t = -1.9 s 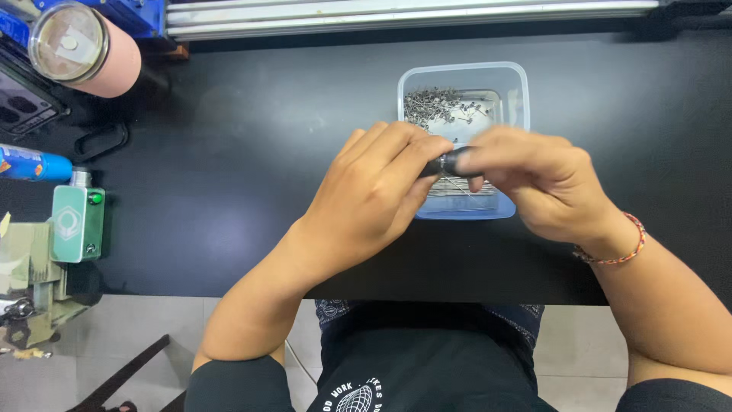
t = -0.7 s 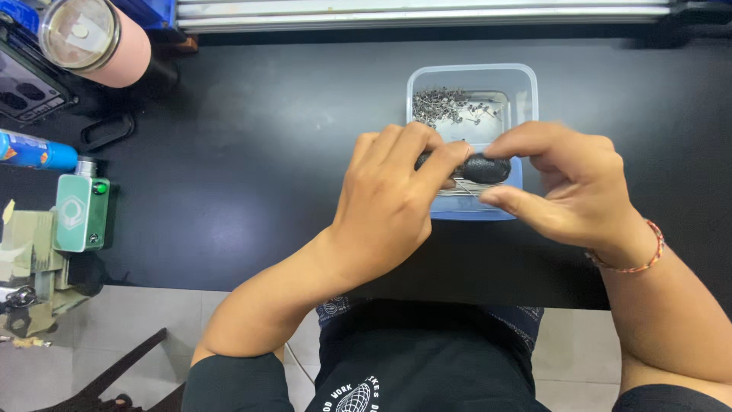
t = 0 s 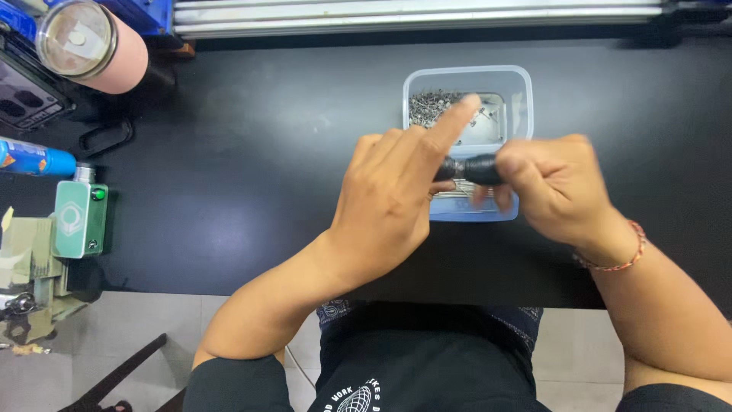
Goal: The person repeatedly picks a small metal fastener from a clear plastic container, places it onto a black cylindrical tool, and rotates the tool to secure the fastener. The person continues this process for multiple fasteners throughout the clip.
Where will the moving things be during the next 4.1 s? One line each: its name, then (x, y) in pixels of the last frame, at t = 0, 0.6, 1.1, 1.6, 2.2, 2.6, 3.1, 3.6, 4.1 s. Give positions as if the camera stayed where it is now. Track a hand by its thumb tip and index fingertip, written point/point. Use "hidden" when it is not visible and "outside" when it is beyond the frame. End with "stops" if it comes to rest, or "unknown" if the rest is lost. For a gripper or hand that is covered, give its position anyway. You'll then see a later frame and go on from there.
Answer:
black coiling tool handle with metal rod: (444, 169) (448, 170) (395, 114) (422, 190) (441, 193) (433, 161) (433, 164) (449, 171) (442, 163)
black cylindrical winding cap: (484, 169) (490, 165) hidden hidden hidden (499, 162) (464, 161) (482, 165) (481, 162)
left hand: (442, 162)/(466, 111) (427, 151)/(478, 119) (397, 124)/(411, 65) (431, 206)/(447, 189) (456, 208)/(474, 191) (431, 166)/(441, 149) (425, 168)/(441, 148) (455, 164)/(466, 147) (440, 155)/(461, 103)
right hand: (503, 155)/(504, 212) (472, 188)/(489, 153) (449, 191)/(484, 188) (484, 175)/(480, 182) (479, 175)/(474, 178) (488, 176)/(498, 161) (480, 169)/(468, 152) (501, 142)/(508, 218) (498, 146)/(502, 208)

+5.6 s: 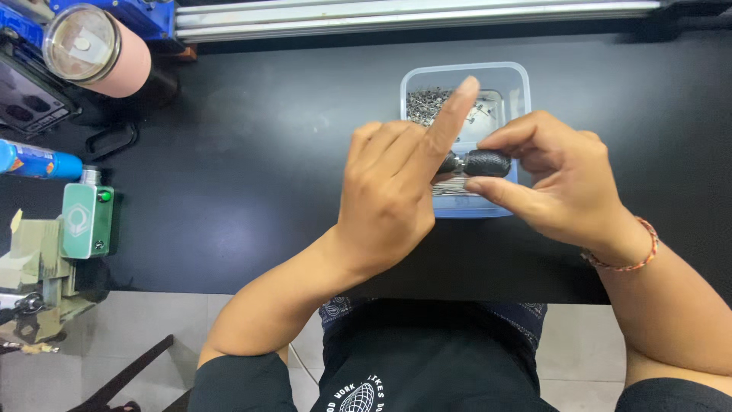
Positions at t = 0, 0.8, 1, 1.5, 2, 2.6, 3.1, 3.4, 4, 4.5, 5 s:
black coiling tool handle with metal rod: (446, 165) (404, 132) (411, 167) (431, 188) (425, 154) (429, 160) (448, 169) (443, 162) (446, 154) (448, 151) (451, 157)
black cylindrical winding cap: (487, 164) (513, 172) (519, 174) (532, 171) (504, 168) (463, 154) (482, 160) (479, 159) (484, 153) (488, 149) (491, 155)
thin metal wire: hidden hidden (464, 166) (465, 175) (453, 166) (441, 157) (455, 202) (458, 168) (461, 154) (463, 149) (464, 156)
left hand: (419, 146)/(464, 97) (415, 149)/(425, 87) (427, 183)/(438, 156) (451, 209)/(458, 187) (428, 163)/(438, 142) (427, 168)/(442, 143) (415, 164)/(466, 142) (413, 161)/(455, 132) (421, 161)/(466, 94) (423, 159)/(468, 90) (432, 148)/(468, 94)
right hand: (472, 186)/(488, 147) (468, 188)/(487, 196) (484, 171)/(483, 163) (486, 155)/(478, 174) (511, 183)/(493, 174) (483, 165)/(469, 155) (499, 124)/(499, 208) (480, 176)/(487, 142) (499, 141)/(488, 173) (496, 151)/(490, 149) (476, 177)/(492, 142)

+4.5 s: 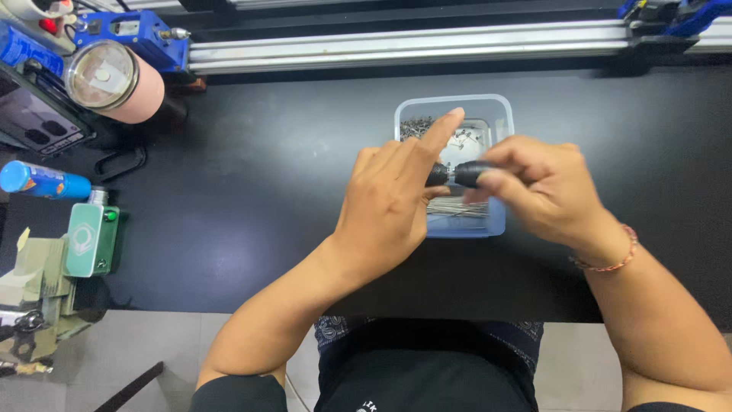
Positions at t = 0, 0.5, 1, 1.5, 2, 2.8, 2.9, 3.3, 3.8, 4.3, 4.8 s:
black coiling tool handle with metal rod: (437, 175) (439, 180) (381, 139) (401, 164) (412, 195) (429, 204) (429, 195) (429, 173) (430, 175) (433, 178) (440, 184)
black cylindrical winding cap: (474, 174) (477, 180) (524, 165) (528, 176) (531, 186) (522, 183) (521, 183) (502, 169) (487, 169) (465, 176) (480, 180)
left hand: (414, 182)/(453, 122) (422, 172)/(453, 126) (382, 147)/(396, 95) (413, 179)/(425, 126) (422, 208)/(435, 188) (445, 218)/(458, 196) (442, 208)/(452, 186) (428, 182)/(437, 163) (428, 180)/(438, 163) (429, 189)/(446, 162) (444, 189)/(445, 169)
right hand: (481, 176)/(476, 173) (464, 199)/(477, 167) (487, 168)/(492, 166) (459, 216)/(480, 212) (495, 179)/(492, 174) (476, 173)/(465, 178) (473, 172)/(476, 149) (492, 188)/(494, 151) (487, 186)/(491, 170) (484, 181)/(478, 177) (487, 180)/(467, 185)

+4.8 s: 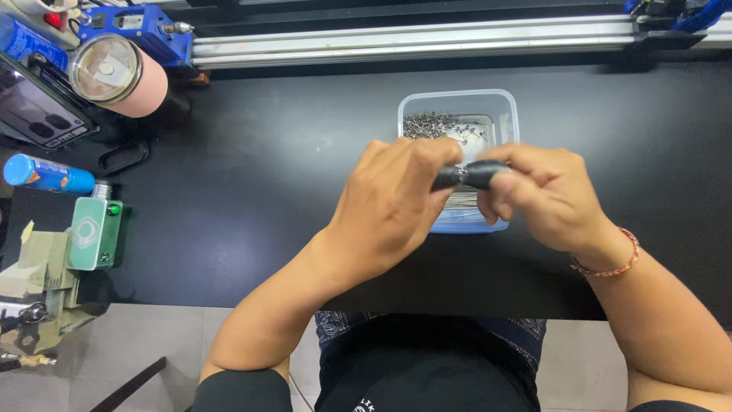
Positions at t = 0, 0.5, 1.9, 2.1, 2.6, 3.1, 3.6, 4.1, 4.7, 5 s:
black coiling tool handle with metal rod: (445, 177) (446, 173) (426, 169) (448, 177) (399, 140) (419, 194) (431, 196) (427, 171) (433, 174) (441, 174)
black cylindrical winding cap: (485, 174) (486, 172) (482, 176) (487, 176) hidden hidden hidden (500, 176) (465, 170) (472, 171)
thin metal wire: hidden hidden hidden hidden hidden (464, 186) (458, 190) (451, 181) (443, 171) (453, 172)
left hand: (449, 183)/(450, 162) (433, 174)/(458, 119) (440, 176)/(465, 158) (429, 163)/(472, 127) (400, 152)/(416, 102) (431, 207)/(442, 189) (447, 213)/(459, 195) (425, 176)/(436, 159) (429, 183)/(445, 158) (434, 182)/(454, 160)
right hand: (493, 173)/(472, 179) (485, 185)/(489, 160) (468, 200)/(482, 160) (474, 194)/(487, 160) (453, 210)/(476, 205) (488, 176)/(481, 181) (469, 184)/(463, 188) (486, 188)/(485, 174) (476, 182)/(473, 170) (497, 182)/(473, 176)

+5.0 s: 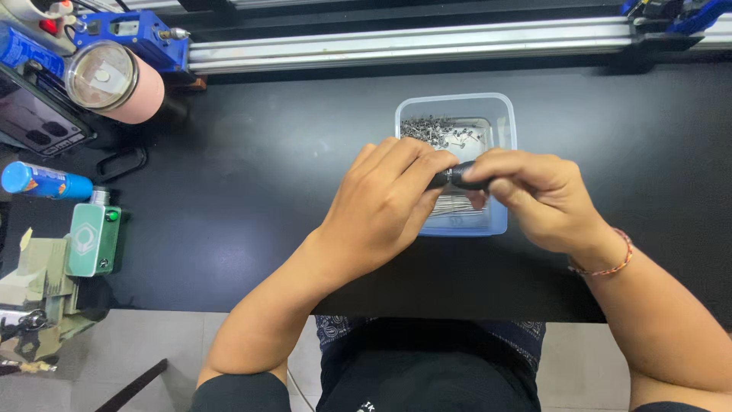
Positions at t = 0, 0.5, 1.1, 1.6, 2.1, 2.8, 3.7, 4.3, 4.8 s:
black coiling tool handle with metal rod: (438, 180) (425, 172) (423, 175) (420, 173) (425, 174) (393, 143) (427, 215) (435, 184) (433, 176)
black cylindrical winding cap: (469, 176) (474, 177) (479, 181) (476, 181) (480, 182) hidden hidden (521, 182) (483, 174)
thin metal wire: (450, 177) (458, 191) hidden hidden hidden hidden hidden hidden hidden
left hand: (431, 187)/(451, 165) (427, 173)/(458, 161) (438, 178)/(461, 165) (434, 177)/(457, 166) (439, 184)/(461, 167) (397, 156)/(410, 105) (446, 240)/(455, 211) (438, 191)/(447, 175) (429, 180)/(442, 165)
right hand: (494, 188)/(470, 181) (500, 174)/(481, 149) (478, 208)/(486, 166) (473, 200)/(483, 165) (466, 212)/(479, 164) (446, 213)/(473, 211) (486, 199)/(479, 204) (497, 185)/(485, 154) (489, 184)/(496, 169)

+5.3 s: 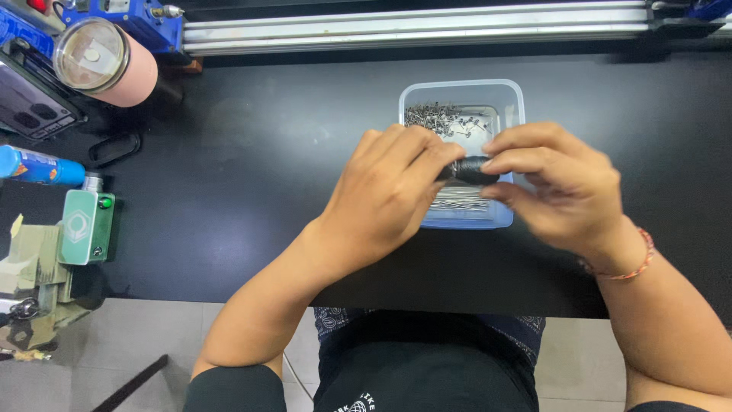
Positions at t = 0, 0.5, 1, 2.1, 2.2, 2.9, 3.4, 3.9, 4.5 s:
black coiling tool handle with metal rod: (446, 172) (454, 166) (458, 172) (455, 176) (459, 177) (388, 130) (407, 153) (415, 162) (414, 160)
black cylindrical winding cap: (477, 171) (498, 164) (492, 169) (494, 175) (495, 174) (532, 155) hidden hidden hidden
left hand: (432, 172)/(454, 157) (454, 176)/(463, 144) (451, 164)/(474, 115) (453, 168)/(484, 130) (447, 167)/(485, 158) (383, 139)/(406, 85) (416, 168)/(432, 113) (422, 176)/(443, 132) (423, 173)/(443, 131)
right hand: (480, 187)/(487, 171) (502, 177)/(488, 148) (488, 187)/(494, 151) (517, 148)/(539, 223) (514, 141)/(511, 222) (526, 167)/(539, 152) (459, 208)/(484, 202) (484, 198)/(485, 193) (481, 209)/(485, 201)

